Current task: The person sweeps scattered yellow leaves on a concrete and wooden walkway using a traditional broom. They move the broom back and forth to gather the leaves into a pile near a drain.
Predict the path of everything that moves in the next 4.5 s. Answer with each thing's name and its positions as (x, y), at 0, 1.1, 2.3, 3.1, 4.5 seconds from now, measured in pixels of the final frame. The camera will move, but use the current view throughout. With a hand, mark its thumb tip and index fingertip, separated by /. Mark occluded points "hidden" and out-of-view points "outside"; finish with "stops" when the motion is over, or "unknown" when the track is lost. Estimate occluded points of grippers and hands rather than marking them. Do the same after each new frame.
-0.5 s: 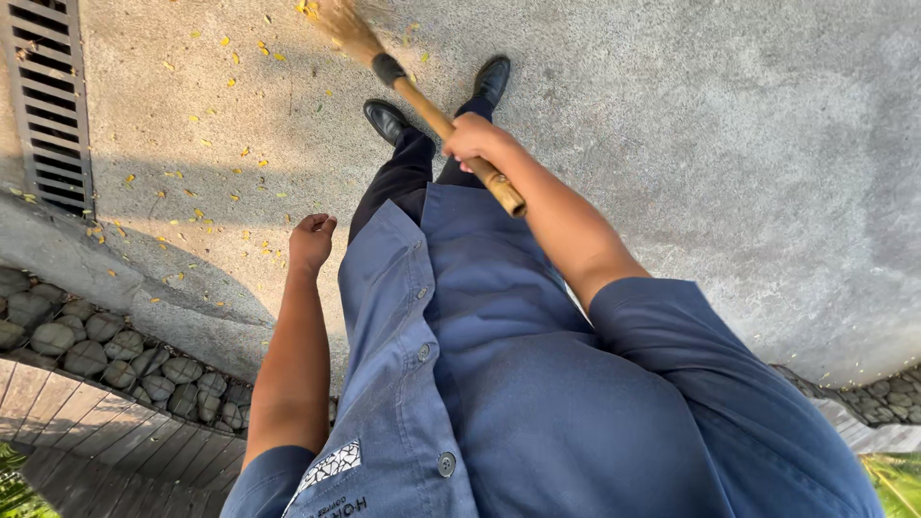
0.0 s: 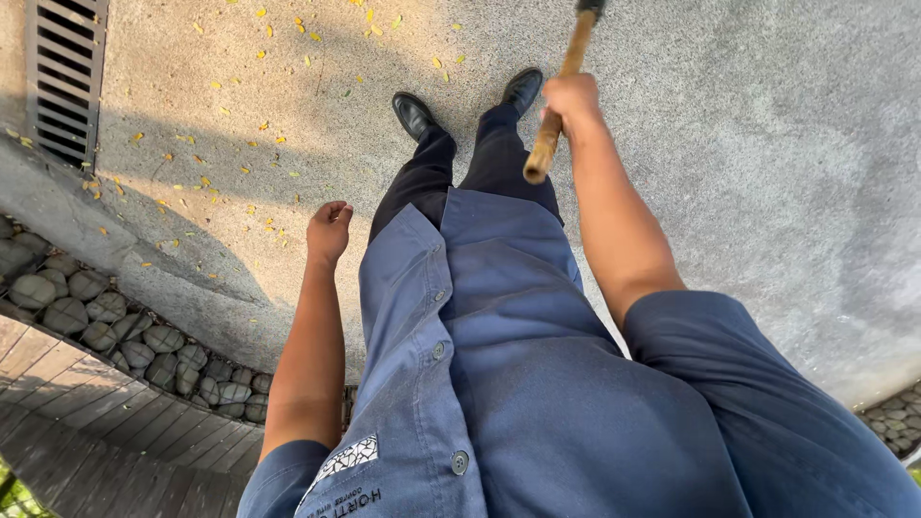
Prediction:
bamboo-handled straw broom: (577, 46) (531, 25) (512, 109) (425, 172) (303, 39)
left hand: (348, 207)/(344, 205) (348, 213)/(345, 212) (272, 189)/(268, 185) (194, 207)/(191, 203) (166, 251)/(166, 249)
right hand: (549, 83)/(555, 84) (504, 67)/(506, 68) (478, 147)/(483, 149) (402, 206)/(417, 197) (276, 66)/(294, 66)

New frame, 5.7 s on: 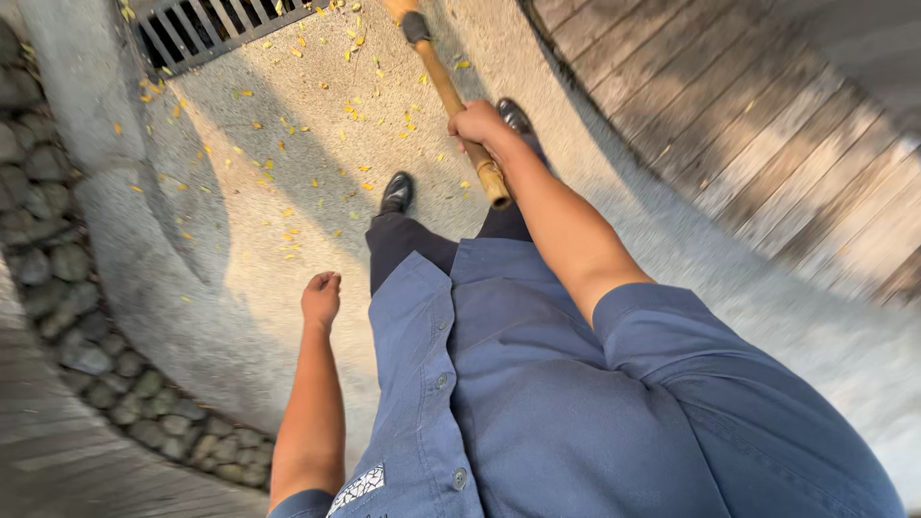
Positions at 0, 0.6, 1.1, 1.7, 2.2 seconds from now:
bamboo-handled straw broom: (437, 75) (685, 40) (687, 38) (598, 18) (627, 22)
left hand: (336, 272)/(335, 272) (697, 227)/(674, 186) (646, 148)/(628, 149) (641, 155)/(606, 128) (694, 193)/(654, 148)
right hand: (450, 129)/(452, 119) (601, 107)/(604, 108) (624, 38)/(622, 46) outside outside

